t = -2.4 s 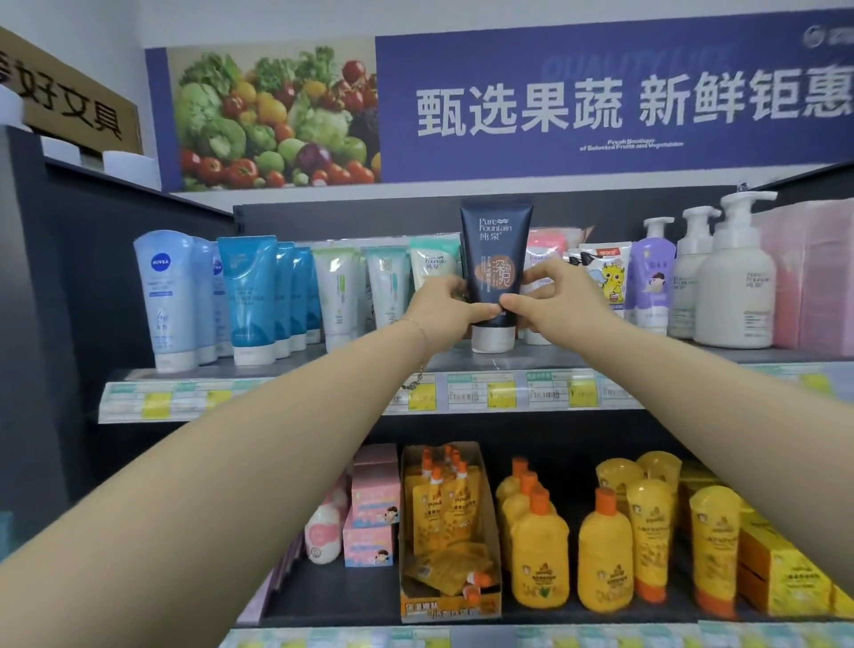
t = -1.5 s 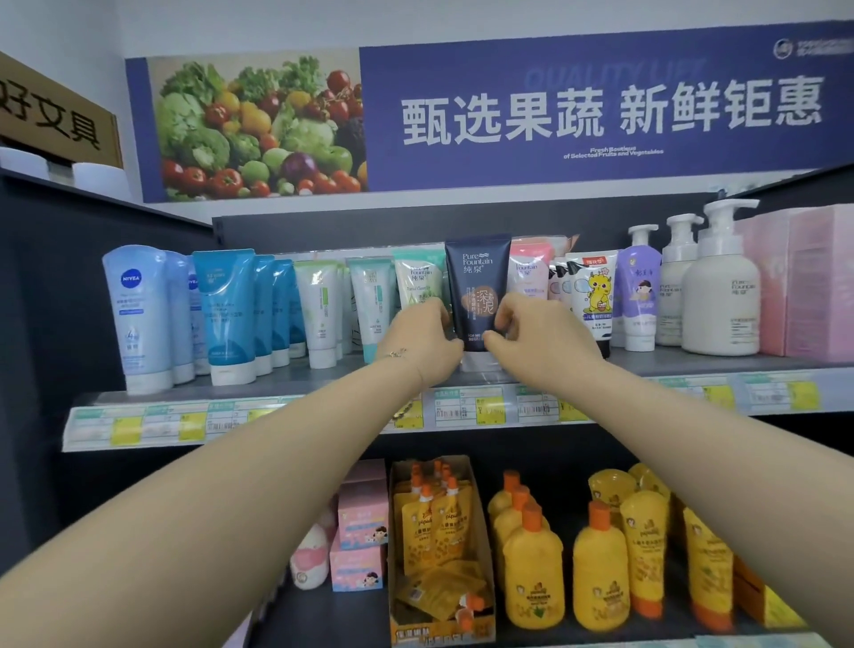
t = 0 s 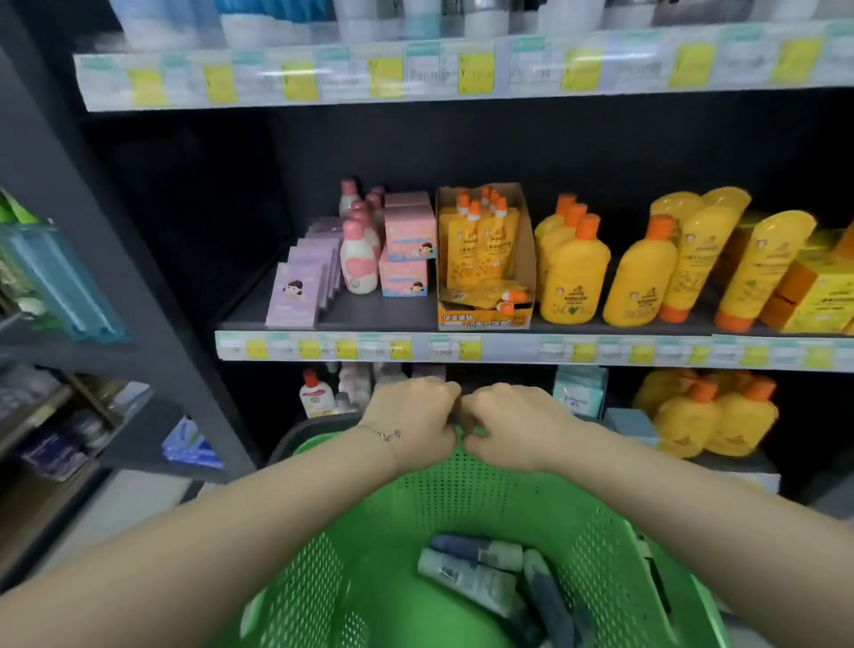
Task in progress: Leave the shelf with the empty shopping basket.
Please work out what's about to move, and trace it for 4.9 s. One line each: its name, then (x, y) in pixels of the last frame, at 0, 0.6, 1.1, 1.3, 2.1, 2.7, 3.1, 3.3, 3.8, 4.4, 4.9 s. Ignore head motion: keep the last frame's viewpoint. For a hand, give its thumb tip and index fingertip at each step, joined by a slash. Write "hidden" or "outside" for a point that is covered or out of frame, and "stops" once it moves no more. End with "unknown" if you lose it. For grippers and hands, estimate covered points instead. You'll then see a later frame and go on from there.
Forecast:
white and green cleanser tube: (467, 580) (467, 580) (467, 580) (467, 580) (472, 567) (445, 558) (437, 546) (427, 523) (412, 471) (430, 381) (423, 230)
left hand: (449, 420)/(452, 406) (453, 523)/(453, 507) (448, 584)/(459, 559) (448, 585)/(461, 548) (451, 571)/(460, 553) (426, 563)/(453, 545) (427, 574)/(437, 552) (424, 546)/(426, 532) (419, 493)/(427, 475) (434, 419)/(447, 377) (435, 281)/(437, 244)
right hand: (464, 432)/(467, 426) (474, 505)/(478, 507) (477, 511)/(481, 508) (477, 506)/(482, 499) (467, 497)/(474, 492) (480, 514)/(471, 509) (485, 538)/(477, 531) (485, 539)/(462, 520) (425, 501)/(425, 472) (443, 405)/(436, 379) (433, 270)/(426, 249)

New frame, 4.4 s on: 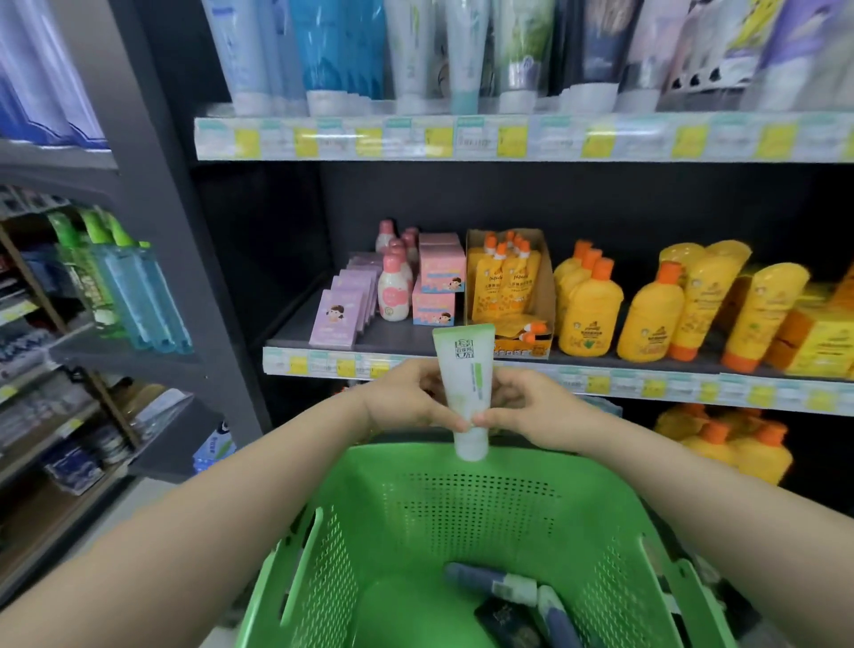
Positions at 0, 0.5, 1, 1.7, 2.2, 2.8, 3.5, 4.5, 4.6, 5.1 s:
white and green cleanser tube: (467, 389) (473, 265) (457, 139) outside outside (393, 19) outside (407, 27) (407, 27) hidden
left hand: (463, 430)/(475, 394) (473, 306)/(474, 276) (454, 191)/(445, 166) (425, 44)/(411, 20) (395, 16)/outside (408, 72)/(397, 54) (419, 75)/(406, 42) (484, 284)/(483, 264) (483, 311)/(483, 292) (484, 442)/(480, 425)
right hand: (471, 418)/(465, 395) (472, 296)/(467, 279) (454, 175)/(459, 177) (418, 30)/(454, 42) (398, 15)/(412, 38) (403, 57)/(418, 67) (417, 64)/(427, 55) (507, 294)/(519, 287) (507, 330)/(518, 320) (496, 440)/(495, 423)

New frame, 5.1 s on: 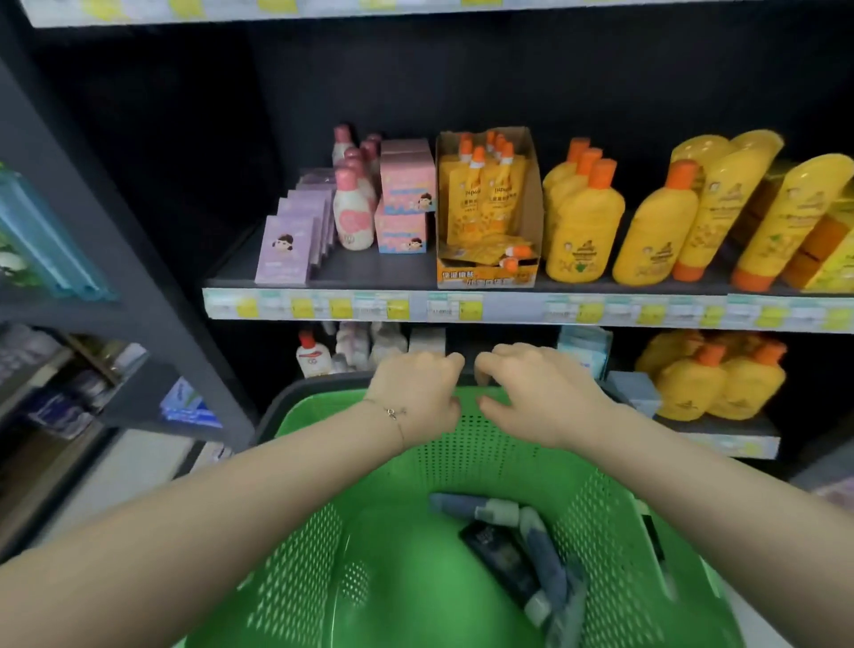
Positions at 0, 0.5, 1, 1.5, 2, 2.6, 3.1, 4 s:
purple cartoon tube: (475, 508) (475, 508) (475, 508) (476, 497) (476, 501) (479, 495) (458, 482) (403, 383)
left hand: (459, 387)/(455, 367) (460, 471)/(452, 463) (454, 512)/(450, 508) (467, 505)/(459, 521) (472, 496)/(474, 505) (471, 501)/(474, 505) (453, 491)/(453, 481) (423, 359)/(418, 347)
right hand: (471, 386)/(472, 366) (471, 414)/(475, 403) (479, 441)/(476, 435) (483, 444)/(477, 434) (480, 446)/(477, 434) (482, 445)/(480, 434) (477, 461)/(474, 443) (419, 399)/(416, 383)

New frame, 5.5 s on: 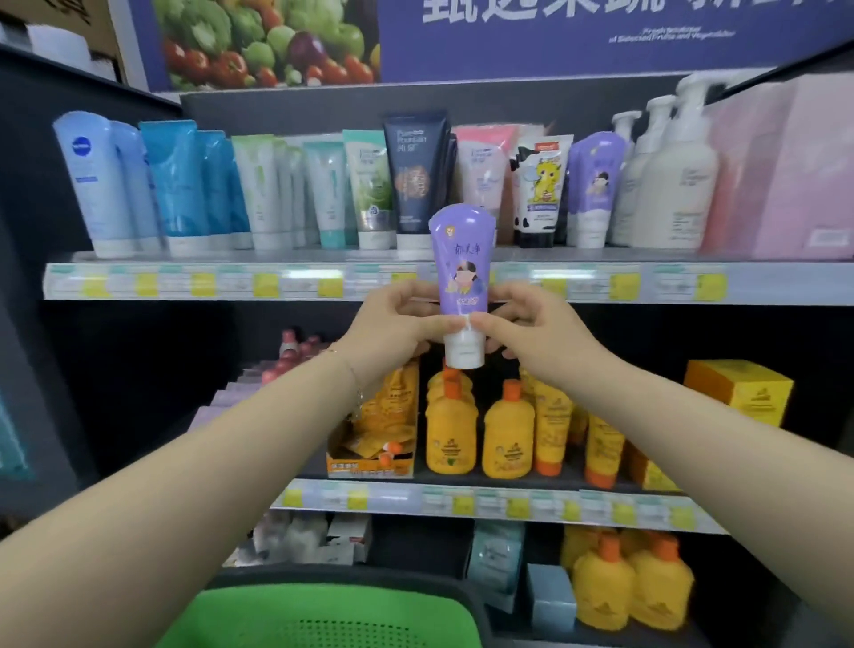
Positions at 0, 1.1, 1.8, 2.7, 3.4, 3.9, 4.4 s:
purple cartoon tube: (463, 282) (607, 164) (609, 185) stops
left hand: (465, 320)/(453, 299) (608, 199)/(597, 192) (607, 217)/(594, 214) (500, 273)/(489, 263) (338, 436)/(331, 431) (318, 560)/(316, 550) outside
right hand: (470, 310)/(469, 295) (631, 197)/(608, 201) (608, 228)/(616, 226) (508, 274)/(514, 270) (333, 427)/(345, 418) (320, 556)/(334, 561) outside

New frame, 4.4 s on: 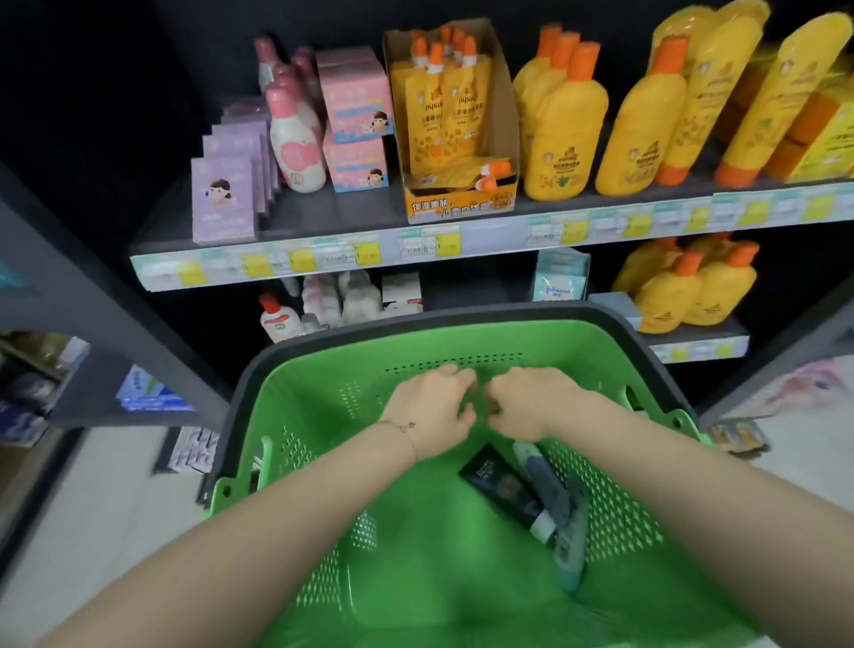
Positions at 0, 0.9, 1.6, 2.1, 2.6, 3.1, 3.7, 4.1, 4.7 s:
purple cartoon tube: (543, 482) hidden hidden (475, 459) (453, 428) (429, 357) (486, 146) outside outside
right hand: (489, 411)/(501, 414) (488, 414)/(487, 420) (480, 418)/(478, 422) (475, 406)/(469, 409) (471, 455)/(464, 421) (426, 407)/(423, 378) (470, 227)/(463, 213) (510, 99)/(505, 89) outside

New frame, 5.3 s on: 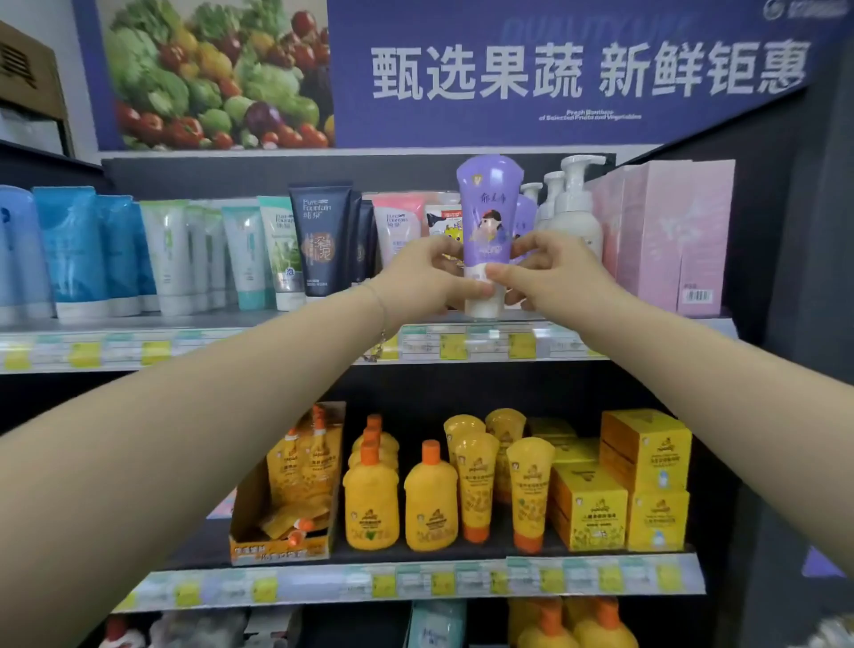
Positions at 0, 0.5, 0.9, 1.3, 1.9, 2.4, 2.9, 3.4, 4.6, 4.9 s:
purple cartoon tube: (488, 234) (523, 238) (518, 243) (515, 247) (516, 258) (516, 258) (516, 258) hidden hidden hidden
left hand: (491, 289)/(478, 264) (535, 277)/(504, 257) (523, 286)/(502, 265) (524, 288)/(500, 272) (419, 315)/(417, 291) (301, 418)/(298, 402) (244, 574)/(255, 548) outside outside outside
right hand: (481, 265)/(499, 257) (517, 257)/(531, 255) (512, 273)/(531, 264) (516, 278)/(536, 262) (432, 328)/(430, 307) (305, 419)/(318, 417) (245, 611)/(264, 609) outside outside outside

